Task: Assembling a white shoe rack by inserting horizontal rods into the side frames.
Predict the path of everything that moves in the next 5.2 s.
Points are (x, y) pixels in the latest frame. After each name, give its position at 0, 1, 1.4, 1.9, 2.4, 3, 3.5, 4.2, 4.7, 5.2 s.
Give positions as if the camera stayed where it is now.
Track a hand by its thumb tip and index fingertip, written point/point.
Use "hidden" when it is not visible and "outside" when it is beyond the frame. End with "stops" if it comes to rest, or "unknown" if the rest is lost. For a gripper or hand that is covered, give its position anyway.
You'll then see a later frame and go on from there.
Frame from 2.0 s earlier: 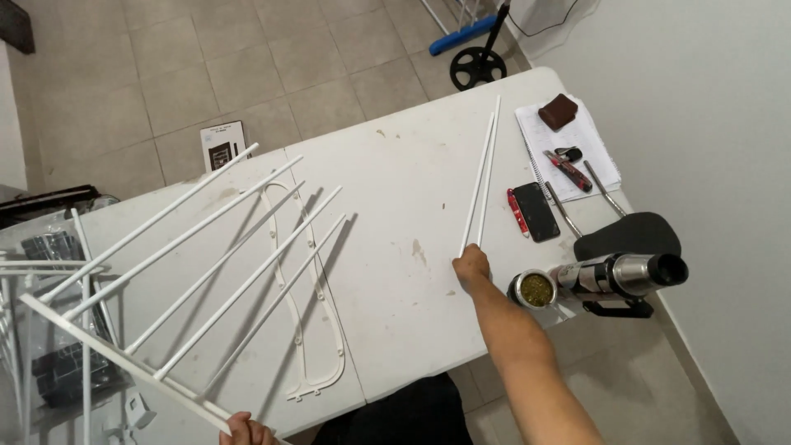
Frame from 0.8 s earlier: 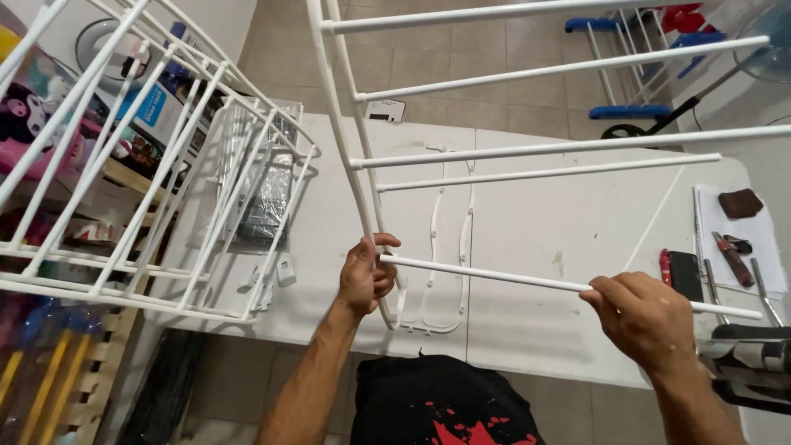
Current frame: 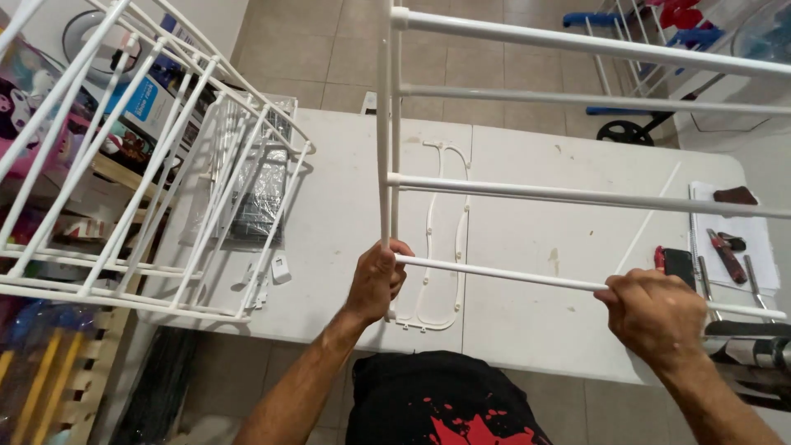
white side frame with rods: (391, 155) (404, 184) (394, 236) (383, 239) (369, 252) (365, 257) (348, 254) (348, 253) (354, 253) (371, 250)
white rod: (591, 287) (565, 277) (536, 257) (489, 247) (461, 260) (469, 236) (460, 239) (461, 243) (461, 254) (472, 258)
white rod: (649, 216) (649, 216) (649, 216) (649, 216) (649, 214) (737, 255) (466, 324) (491, 329) (488, 320) (495, 319)
left hand: (387, 251)/(412, 261) (400, 250)/(419, 265) (400, 257)/(416, 270) (385, 264)/(397, 279) (368, 293)/(382, 301) (383, 311)/(390, 324) (348, 302)/(363, 310) (349, 299)/(364, 315) (352, 303)/(364, 319) (369, 302)/(382, 318)
right hand: (598, 288)/(613, 287) (556, 275)/(574, 278) (530, 258)/(545, 250) (581, 279)/(601, 271) (603, 267)/(606, 268) (692, 254)/(661, 248) (537, 335)/(537, 329) (551, 337)/(544, 329) (524, 315)/(537, 325) (508, 313)/(526, 324)

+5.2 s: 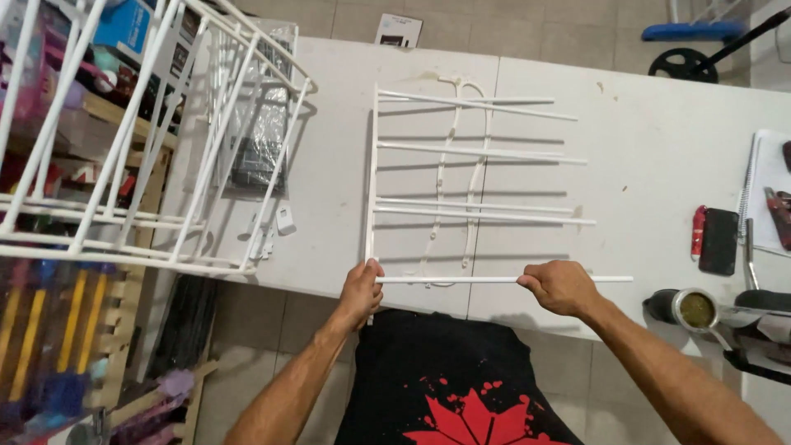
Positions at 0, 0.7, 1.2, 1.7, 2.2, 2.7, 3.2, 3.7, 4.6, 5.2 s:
white side frame with rods: (374, 204) (390, 168) (394, 169) (356, 172) (345, 164) (345, 164) (345, 164) (346, 165) (346, 161) (354, 169)
white rod: (484, 215) (486, 175) (504, 145) (458, 179) (440, 177) (440, 177) (440, 177) (439, 176) (442, 171) (462, 132)
white rod: (504, 279) (516, 229) (546, 191) (481, 233) (454, 232) (454, 232) (454, 232) (456, 229) (460, 227) (457, 214)
left hand: (371, 258)/(384, 275) (400, 239)/(406, 251) (407, 230)/(418, 234) (366, 243)/(374, 246) (402, 274)/(408, 268) (418, 296)/(425, 294) (410, 297)/(416, 294) (373, 259)/(369, 245) (350, 253)/(353, 248) (346, 252)/(343, 252)
right hand: (519, 276)/(537, 286) (586, 263)/(591, 265) (510, 299)/(510, 294) (531, 313)/(533, 309) (514, 338)/(518, 335) (498, 337)/(503, 331) (491, 325)/(496, 319) (497, 322)/(502, 319) (500, 316)/(506, 313) (495, 320)/(501, 319)

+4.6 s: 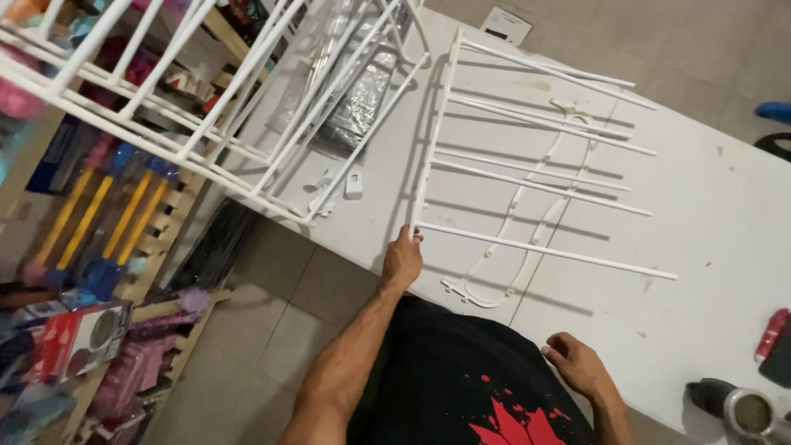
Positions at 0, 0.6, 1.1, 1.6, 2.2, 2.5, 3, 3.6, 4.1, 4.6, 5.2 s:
white side frame with rods: (434, 146) (438, 156) (442, 162) (440, 159) (428, 160) stops
white rod: (541, 188) (582, 156) (530, 131) (356, 105) (394, 110) (405, 116) stops
white rod: (546, 251) (551, 237) (450, 220) (315, 177) (360, 190) (368, 195) stops
white rod: hidden hidden hidden hidden hidden hidden hidden hidden (394, 119) (381, 177) (417, 317)
left hand: (417, 238)/(418, 234) (411, 236)/(407, 234) (410, 240)/(404, 234) (398, 220)/(388, 204) (392, 218)/(396, 219) (393, 226)/(391, 217) (385, 247)/(383, 236) (400, 157)/(383, 136) (386, 173)/(381, 168) (358, 252)/(366, 247) (398, 410)/(390, 403)
right hand: (545, 349)/(549, 348) (540, 351)/(543, 352) (543, 362)/(548, 354) (536, 365)/(540, 360) (535, 357)/(539, 358) (535, 354)/(538, 356) (537, 355)/(542, 356) (551, 415)/(560, 415) (543, 420)/(551, 424) (545, 385)/(550, 385) (484, 355)/(469, 320)

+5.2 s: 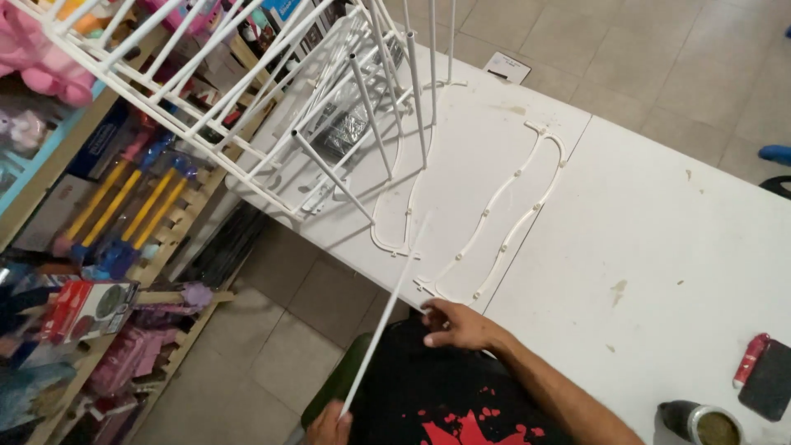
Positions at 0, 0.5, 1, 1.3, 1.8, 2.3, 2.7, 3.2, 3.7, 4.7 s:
white side frame with rods: (407, 173) (407, 173) (429, 176) (432, 180) (431, 178) (427, 162) (437, 181) (463, 189) (459, 181) (485, 187)
white rod: (371, 117) (371, 117) (420, 145) (425, 155) (410, 144) (389, 84) (414, 41) (522, 51) (565, 94) (695, 219)
white rod: (334, 178) (334, 178) (392, 216) (399, 226) (390, 214) (355, 147) (357, 77) (474, 33) (751, 212) outside
white rod: (386, 315) (633, 280) (582, 353) (582, 330) (564, 333) (601, 320) (564, 281) (469, 219) (446, 209) (531, 110)
left hand: (355, 401)/(350, 397) (359, 196)/(349, 181) (401, 233)/(393, 219) (403, 237)/(401, 244) (415, 234)/(408, 237) (406, 230)/(406, 228) (400, 232)/(401, 234) (422, 189)/(420, 195) (452, 151)/(455, 161) (502, 238)/(537, 116)
right hand: (430, 341)/(424, 310) (575, 293)/(560, 301) (537, 351)/(519, 357) (539, 334)/(523, 342) (539, 330)/(527, 340) (572, 321)/(555, 331) (550, 304)/(540, 302) (484, 253)/(497, 224) (469, 225)/(471, 200) (505, 174)/(499, 188)

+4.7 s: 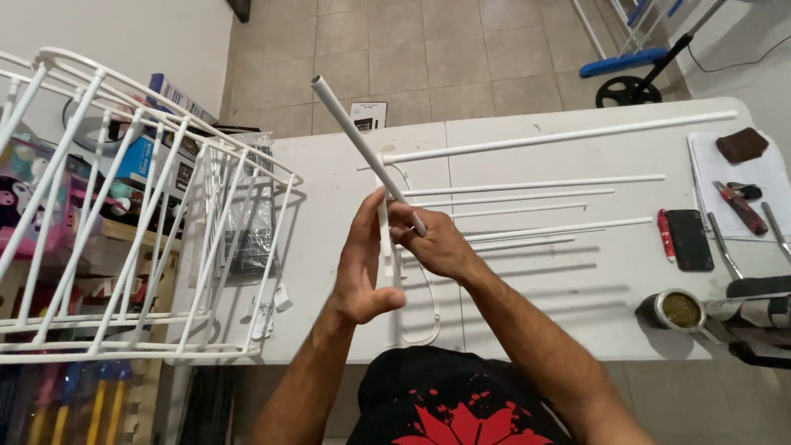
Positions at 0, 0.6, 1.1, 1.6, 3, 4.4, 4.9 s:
white side frame with rods: (387, 235) (372, 213) (362, 216) (354, 225) (355, 243) (405, 207) (449, 237)
white rod: (534, 185) (507, 163) (492, 148) (498, 163) (497, 178) (455, 130) (442, 110)
white rod: (559, 137) (518, 107) (496, 89) (509, 108) (505, 110) (480, 44) (537, 35)
white rod: (377, 167) (565, 235) (514, 226) (544, 209) (533, 203) (528, 107) (527, 101)
left hand: (403, 295)/(374, 183) (367, 218)/(333, 167) (356, 209)/(369, 223) (403, 230)/(390, 229) (391, 229)/(386, 241) (459, 233)/(445, 202) (417, 258)/(414, 257)
right hand: (389, 225)/(393, 236) (554, 240)/(550, 230) (505, 229)/(502, 225) (513, 208)/(515, 210) (486, 222)/(497, 215) (509, 210)/(502, 175) (652, 258)/(660, 232)

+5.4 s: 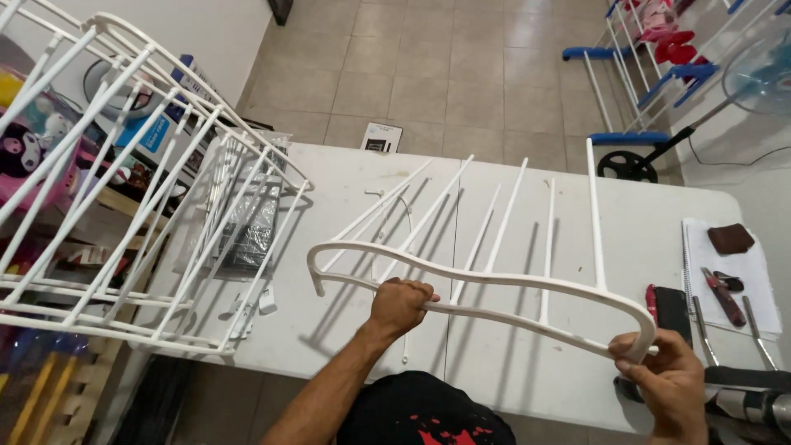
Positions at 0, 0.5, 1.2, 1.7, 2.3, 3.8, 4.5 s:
white side frame with rods: (467, 293) (474, 302) (414, 154) (359, 126) (312, 140) (415, 295) (419, 302)
white rod: (507, 216) (501, 226) hidden hidden hidden (428, 184) (391, 253)
white rod: (596, 214) (581, 220) hidden hidden hidden (371, 158) (328, 214)
white rod: (549, 250) (544, 255) hidden hidden hidden (387, 193) (334, 273)
bare wavy white side frame: (395, 269) (395, 269) (395, 269) (391, 281) (435, 288) (657, 234) (737, 267)
left hand: (436, 294)/(423, 302) (440, 322)/(431, 317) (393, 220)/(384, 219) (359, 199)/(351, 214) (334, 205)/(339, 218) (421, 306)/(429, 318) (415, 319)/(409, 321)
right hand: (619, 362)/(631, 339) (628, 352)/(634, 330) (406, 347)/(419, 339) (402, 338)/(412, 343) (456, 342)/(459, 336) (741, 347)/(739, 342) (772, 410)/(763, 431)

